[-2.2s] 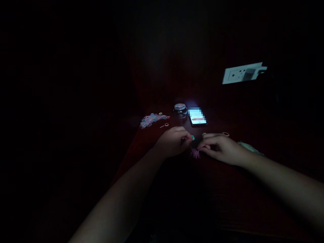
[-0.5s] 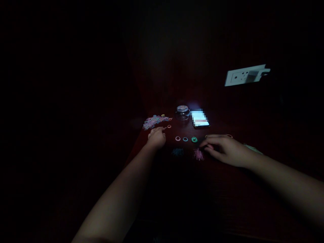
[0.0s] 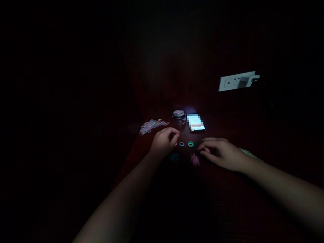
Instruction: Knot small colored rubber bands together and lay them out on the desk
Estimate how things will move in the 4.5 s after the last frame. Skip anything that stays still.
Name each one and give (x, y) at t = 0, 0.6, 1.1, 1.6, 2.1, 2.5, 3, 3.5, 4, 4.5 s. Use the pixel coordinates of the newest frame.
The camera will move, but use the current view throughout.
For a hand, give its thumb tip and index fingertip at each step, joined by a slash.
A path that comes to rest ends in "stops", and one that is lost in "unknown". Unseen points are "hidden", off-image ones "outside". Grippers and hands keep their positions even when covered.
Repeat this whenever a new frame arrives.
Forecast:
pale purple rubber band: (181, 133) (199, 144) (200, 144) (200, 147) hidden hidden hidden hidden hidden hidden
orange rubber band ring: (166, 131) (166, 131) (166, 131) (166, 131) (166, 131) (166, 131) (166, 131) (166, 131) (167, 134) (168, 138)
left hand: (177, 135)/(178, 133) (195, 145)/(195, 144) (196, 145)/(196, 144) (197, 150)/(198, 147) (172, 135)/(174, 133) (161, 138)/(157, 133) (161, 138)/(159, 133) (168, 140)/(171, 134) (169, 140)/(169, 133) (166, 138)/(168, 137)
right hand: (202, 152)/(199, 152) (203, 147)/(201, 146) (203, 147)/(203, 148) (204, 148)/(202, 150) (200, 154)/(197, 156) (201, 153)/(196, 153) (203, 158)/(201, 157) (202, 158)/(201, 159) (237, 124)/(232, 123) (224, 140)/(224, 143)

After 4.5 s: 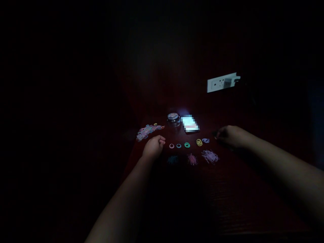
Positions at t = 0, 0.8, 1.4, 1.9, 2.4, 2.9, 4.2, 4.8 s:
orange rubber band ring: (165, 141) (195, 147) (196, 148) (195, 150) (195, 149) (195, 149) (210, 132) hidden
left hand: (163, 142)/(165, 141) (195, 149)/(194, 148) (197, 152)/(196, 149) (195, 154)/(195, 151) (193, 150)/(191, 149) (194, 151)/(193, 150) (174, 141)/(173, 137) (157, 142)/(153, 138)
right hand: (217, 138)/(217, 140) (197, 150)/(194, 150) (197, 149)/(197, 150) (197, 151)/(199, 152) (197, 150)/(201, 152) (198, 151)/(202, 153) (210, 134)/(211, 135) (217, 138)/(217, 137)

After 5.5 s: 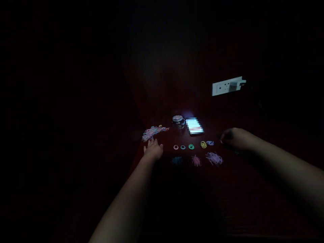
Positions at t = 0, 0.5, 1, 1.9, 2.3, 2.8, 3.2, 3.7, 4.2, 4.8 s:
light blue rubber band: hidden hidden hidden (164, 142) (166, 141) (169, 140) (176, 141) (196, 150) stops
left hand: (162, 144)/(156, 140) (163, 144)/(156, 140) (163, 142)/(156, 140) (162, 143)/(162, 143) (164, 142)/(164, 141) (166, 143)/(166, 140) (174, 142)/(174, 138) (193, 151)/(193, 148) stops
right hand: (223, 141)/(222, 143) (222, 141)/(223, 141) (224, 140)/(223, 139) (224, 136)/(221, 135) (221, 136)/(220, 136) (220, 136)/(219, 137) (212, 138)/(212, 138) (199, 151)/(199, 151) (201, 150)/(201, 152) (202, 151)/(201, 153)

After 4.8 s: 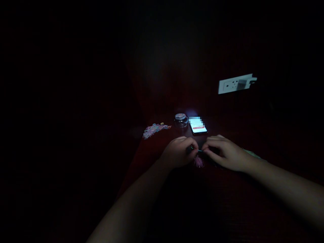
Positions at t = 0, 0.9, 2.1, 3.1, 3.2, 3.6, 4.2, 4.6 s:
light blue rubber band: (200, 151) (199, 152) (171, 145) hidden hidden hidden hidden hidden
left hand: (196, 151)/(197, 149) (195, 154)/(195, 151) (168, 147)/(168, 144) (172, 160)/(176, 152) (173, 160)/(177, 152) (163, 147)/(155, 141) (157, 132)/(157, 127) (153, 127)/(152, 125)
right hand: (205, 152)/(204, 154) (205, 153)/(206, 156) (210, 145)/(212, 148) (212, 143)/(213, 146) (212, 143)/(214, 146) (213, 143)/(215, 147) (213, 141)/(213, 144) (213, 141)/(214, 144)

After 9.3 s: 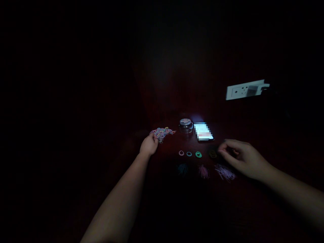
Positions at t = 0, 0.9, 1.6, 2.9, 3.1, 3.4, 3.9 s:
blue rubber band: hidden (161, 141) (164, 142) (196, 154) (198, 157) (199, 156) (196, 159)
left hand: (157, 138)/(157, 139) (160, 142)/(160, 140) (163, 140)/(162, 137) (195, 157)/(193, 156) (197, 157)/(195, 155) (196, 158)/(195, 157) (192, 161)/(193, 161)
right hand: (220, 152)/(221, 155) (220, 152)/(221, 156) (220, 152)/(221, 156) (201, 157)/(197, 155) (203, 159)/(200, 159) (204, 155)/(201, 159) (202, 158)/(200, 162)

